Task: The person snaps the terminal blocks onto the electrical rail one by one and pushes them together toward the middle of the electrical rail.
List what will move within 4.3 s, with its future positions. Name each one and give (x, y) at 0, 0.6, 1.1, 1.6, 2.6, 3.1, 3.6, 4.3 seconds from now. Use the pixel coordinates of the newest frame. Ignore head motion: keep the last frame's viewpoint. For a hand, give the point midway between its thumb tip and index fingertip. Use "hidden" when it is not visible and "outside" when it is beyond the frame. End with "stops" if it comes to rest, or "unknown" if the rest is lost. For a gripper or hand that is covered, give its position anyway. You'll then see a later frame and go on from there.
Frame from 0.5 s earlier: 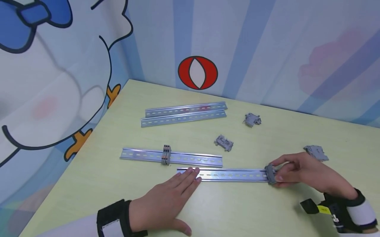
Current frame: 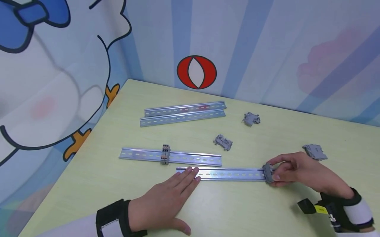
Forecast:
gray terminal block: (268, 174) (260, 173) (253, 173) (248, 173) (231, 173) (225, 172) stops
right hand: (265, 165) (257, 165) (251, 165) (246, 165) (228, 166) (222, 167) (221, 167) (225, 144)

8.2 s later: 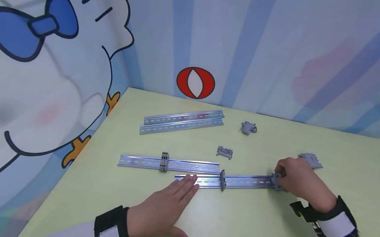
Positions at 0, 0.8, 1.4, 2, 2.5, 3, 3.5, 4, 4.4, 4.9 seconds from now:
gray terminal block: (277, 182) (275, 180) (276, 180) (276, 181) (269, 181) (259, 180) (246, 180) (237, 180) (231, 179) (226, 179)
right hand: (270, 174) (266, 172) (267, 169) (271, 171) (265, 172) (256, 171) (243, 171) (233, 172) (228, 173) (224, 174)

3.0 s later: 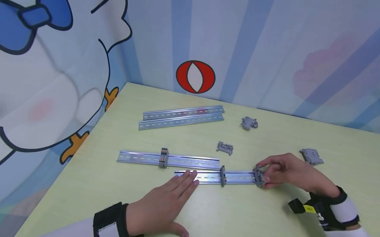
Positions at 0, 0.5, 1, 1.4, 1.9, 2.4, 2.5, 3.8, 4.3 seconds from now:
gray terminal block: (259, 176) (247, 177) (237, 177) (231, 176) (226, 175) stops
right hand: (256, 168) (243, 167) (234, 168) (229, 169) (224, 170) (223, 171) (223, 171) (225, 146) (228, 146)

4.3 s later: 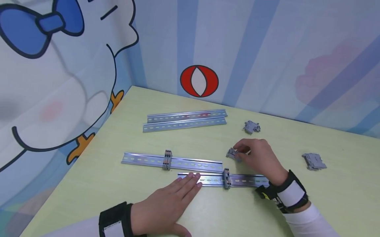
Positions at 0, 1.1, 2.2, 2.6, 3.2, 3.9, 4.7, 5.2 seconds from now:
gray terminal block: (234, 155) (284, 183) (278, 180) (277, 179) (277, 179) (263, 179) (235, 178) (231, 178)
right hand: (231, 149) (274, 175) (272, 172) (270, 171) (272, 169) (260, 172) (232, 172) (228, 173)

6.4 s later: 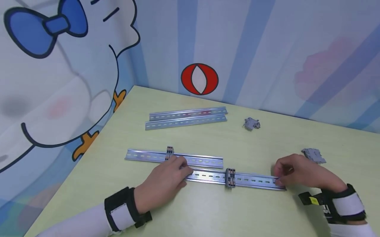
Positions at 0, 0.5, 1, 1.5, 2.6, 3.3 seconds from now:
gray terminal block: (228, 178) (222, 174) (198, 142) (182, 137) (191, 140) (191, 140)
gray terminal block: (230, 178) (225, 174) (200, 142) (184, 137) (193, 140) (193, 140)
gray terminal block: (233, 178) (227, 174) (203, 142) (187, 137) (195, 140) (195, 140)
slotted metal rail: (232, 179) (226, 175) (202, 142) (188, 140) (195, 142) (195, 142)
left hand: (190, 174) (183, 174) (162, 143) (152, 140) (152, 126) unknown
right hand: (268, 176) (263, 165) (244, 142) (226, 140) (226, 128) unknown

